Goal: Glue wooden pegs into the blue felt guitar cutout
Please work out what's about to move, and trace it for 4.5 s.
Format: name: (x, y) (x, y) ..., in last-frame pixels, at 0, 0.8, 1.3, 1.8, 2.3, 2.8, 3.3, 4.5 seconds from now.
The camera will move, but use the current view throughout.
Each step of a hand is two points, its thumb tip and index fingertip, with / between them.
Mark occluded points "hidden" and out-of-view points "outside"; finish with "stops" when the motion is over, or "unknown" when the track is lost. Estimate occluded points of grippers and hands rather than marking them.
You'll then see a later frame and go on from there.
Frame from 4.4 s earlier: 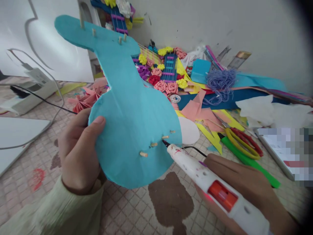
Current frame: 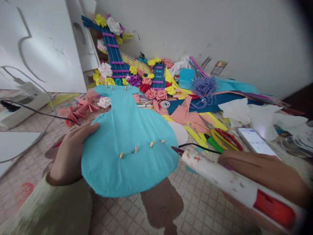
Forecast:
blue felt guitar cutout with wooden pegs: (128, 140) (129, 142) (129, 141) (129, 142) (129, 141) (129, 142) (129, 141) (138, 135)
white hot glue gun: (242, 189) (217, 192) (214, 191) (215, 190) (217, 192) (222, 194) (224, 192) (209, 117)
left hand: (103, 124)/(106, 124) (103, 126)/(108, 121) (104, 127)/(107, 128) (104, 126)/(109, 127) (105, 127)/(108, 127) (106, 126)/(112, 125) (103, 126)/(110, 118) (97, 114)/(115, 114)
right hand: (232, 176)/(221, 170) (216, 185)/(210, 178) (221, 194)/(220, 188) (215, 194)/(219, 187) (215, 187)/(218, 185) (218, 183)/(222, 186) (214, 181)/(221, 185) (182, 124)/(185, 118)

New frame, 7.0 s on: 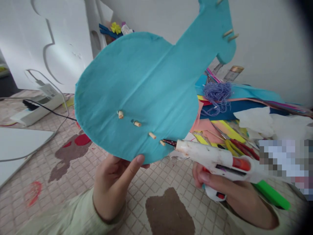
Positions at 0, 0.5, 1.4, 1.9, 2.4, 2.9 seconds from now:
blue felt guitar cutout with wooden pegs: (149, 87) (151, 87) (149, 111) (142, 84) (142, 87) (140, 84)
white hot glue gun: (220, 163) (221, 165) (213, 155) (215, 164) stops
left hand: (142, 159)/(140, 159) (142, 160)/(141, 161) (141, 153)/(141, 148) (140, 156)/(138, 151) (143, 155)/(139, 149) (142, 156)/(138, 148)
right hand: (199, 174)/(201, 184) (198, 173)/(202, 180) (196, 165)/(206, 186) (198, 176)/(203, 196) (196, 175)/(203, 203) (196, 175)/(204, 204)

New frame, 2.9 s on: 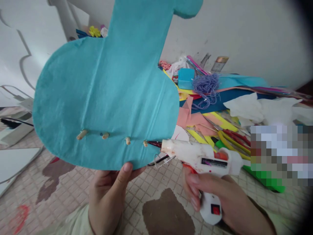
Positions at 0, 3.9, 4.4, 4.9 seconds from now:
blue felt guitar cutout with wooden pegs: (117, 87) hidden hidden (141, 133)
white hot glue gun: (204, 162) hidden (215, 172) (212, 174)

